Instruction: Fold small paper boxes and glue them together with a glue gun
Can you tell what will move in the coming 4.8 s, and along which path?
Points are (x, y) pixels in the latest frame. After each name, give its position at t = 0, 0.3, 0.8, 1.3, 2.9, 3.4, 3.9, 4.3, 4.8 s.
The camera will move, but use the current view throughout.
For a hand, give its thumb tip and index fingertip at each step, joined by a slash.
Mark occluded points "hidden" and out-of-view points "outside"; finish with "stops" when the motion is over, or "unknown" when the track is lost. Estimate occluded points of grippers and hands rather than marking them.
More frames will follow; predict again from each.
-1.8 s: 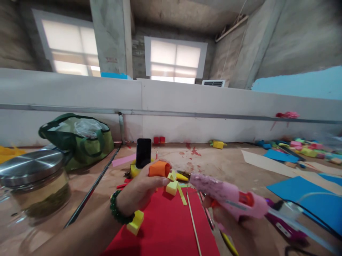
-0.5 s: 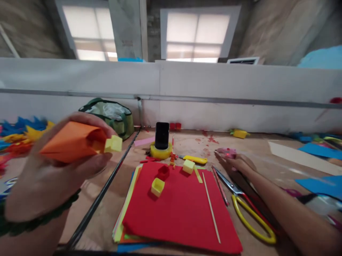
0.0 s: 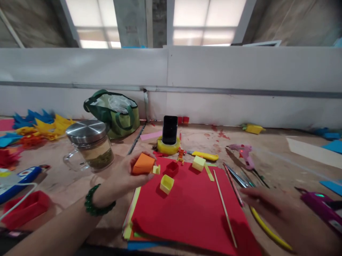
orange paper box: (143, 165) (155, 174) (161, 186) (159, 184) (155, 167) (159, 173) (162, 178) (163, 184) (163, 185)
thin wooden stick: (225, 206) (225, 206) (225, 206) (225, 206) (225, 206) (220, 205) (218, 185) (210, 179) (199, 176)
left hand: (155, 173)/(153, 161) (160, 185)/(164, 172) (163, 203)/(171, 184) (164, 200)/(169, 179) (159, 176)/(164, 166) (161, 182)/(165, 173) (162, 187)/(168, 176) (167, 191)/(170, 178) (164, 192)/(170, 180)
right hand: (247, 191)/(239, 190) (206, 208)/(201, 198) (176, 200)/(171, 170) (170, 200)/(170, 170) (229, 196)/(214, 193) (231, 201)/(219, 201) (210, 191)/(211, 187) (191, 186)/(187, 183) (186, 186)/(182, 182)

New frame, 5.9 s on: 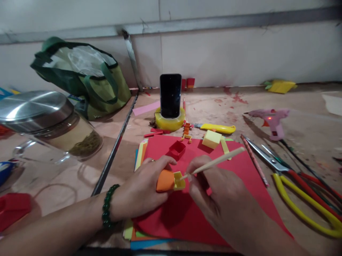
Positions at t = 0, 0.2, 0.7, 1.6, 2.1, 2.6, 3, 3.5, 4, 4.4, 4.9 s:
orange paper box: (165, 181) (165, 182) (165, 181) (166, 182) (168, 179) (168, 177) (146, 157) (152, 140) (154, 145) (154, 144) (153, 149)
yellow paper box: (179, 181) (178, 181) (179, 181) (178, 183) (179, 186) (177, 193) (158, 192) (160, 139) (161, 146) (160, 147) (153, 159)
thin wooden stick: (214, 163) (222, 158) (214, 162) (216, 167) (210, 172) (225, 182) (215, 185) (194, 192) stops
left hand: (166, 189)/(176, 167) (167, 189)/(177, 167) (167, 188)/(177, 166) (168, 189)/(179, 167) (170, 189)/(178, 166) (172, 191)/(178, 164) (164, 181)/(165, 145) (163, 134)/(166, 122) (144, 120)/(169, 131) (143, 121)/(161, 134) (140, 119)/(158, 137)
right hand: (195, 175)/(188, 179) (197, 173)/(191, 174) (197, 175)/(190, 176) (194, 178)/(187, 179) (193, 182)/(186, 185) (208, 187)/(200, 190) (241, 186)/(219, 182) (169, 139)/(169, 119) (170, 149)/(166, 130) (171, 148)/(164, 132) (171, 153)/(160, 141)

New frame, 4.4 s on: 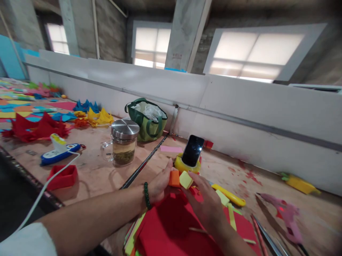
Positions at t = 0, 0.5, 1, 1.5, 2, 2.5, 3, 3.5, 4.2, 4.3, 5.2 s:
orange paper box: (174, 178) (174, 181) (174, 182) (177, 183) (177, 181) (178, 182) (179, 177) (180, 175) (188, 174) (188, 174) (184, 179)
yellow paper box: (186, 180) (183, 184) (183, 186) (182, 189) (183, 185) (182, 186) (186, 181) (191, 180) (191, 184) (192, 185) (188, 189)
left hand: (173, 159)/(181, 174) (176, 158)/(179, 175) (177, 159)/(180, 174) (180, 163)/(182, 175) (182, 163)/(183, 174) (184, 166)/(183, 176) (181, 162)/(185, 167) (192, 187)/(189, 162) (185, 174)/(190, 163) (185, 181)/(191, 163) (186, 182)/(190, 172)
right hand: (187, 187)/(188, 173) (186, 191)/(184, 177) (187, 193)/(183, 179) (187, 195)/(181, 181) (183, 194)/(187, 171) (184, 190)/(183, 177) (185, 187)/(188, 175) (191, 182)/(192, 170) (196, 176)/(194, 185) (195, 176)/(191, 184) (181, 188)/(191, 184)

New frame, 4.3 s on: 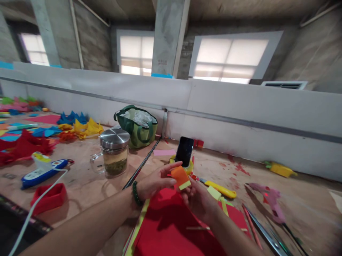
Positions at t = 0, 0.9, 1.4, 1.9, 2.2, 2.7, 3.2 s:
orange paper box: (180, 176) (177, 180) (176, 179) (163, 167) (161, 168) (160, 169) (153, 161)
yellow paper box: (184, 185) (181, 189) (179, 188) (171, 169) (170, 166) (169, 169) (159, 159)
left hand: (177, 182)/(182, 164) (178, 183)/(182, 173) (178, 180)/(181, 175) (167, 166)/(170, 164) (166, 167)/(169, 165) (166, 168)/(169, 166) (154, 156)/(161, 156)
right hand: (186, 176)/(184, 185) (175, 189)/(184, 184) (178, 189)/(186, 181) (256, 173)/(257, 176) (216, 186)/(213, 189) (221, 171)/(221, 177) (234, 195)/(242, 207)

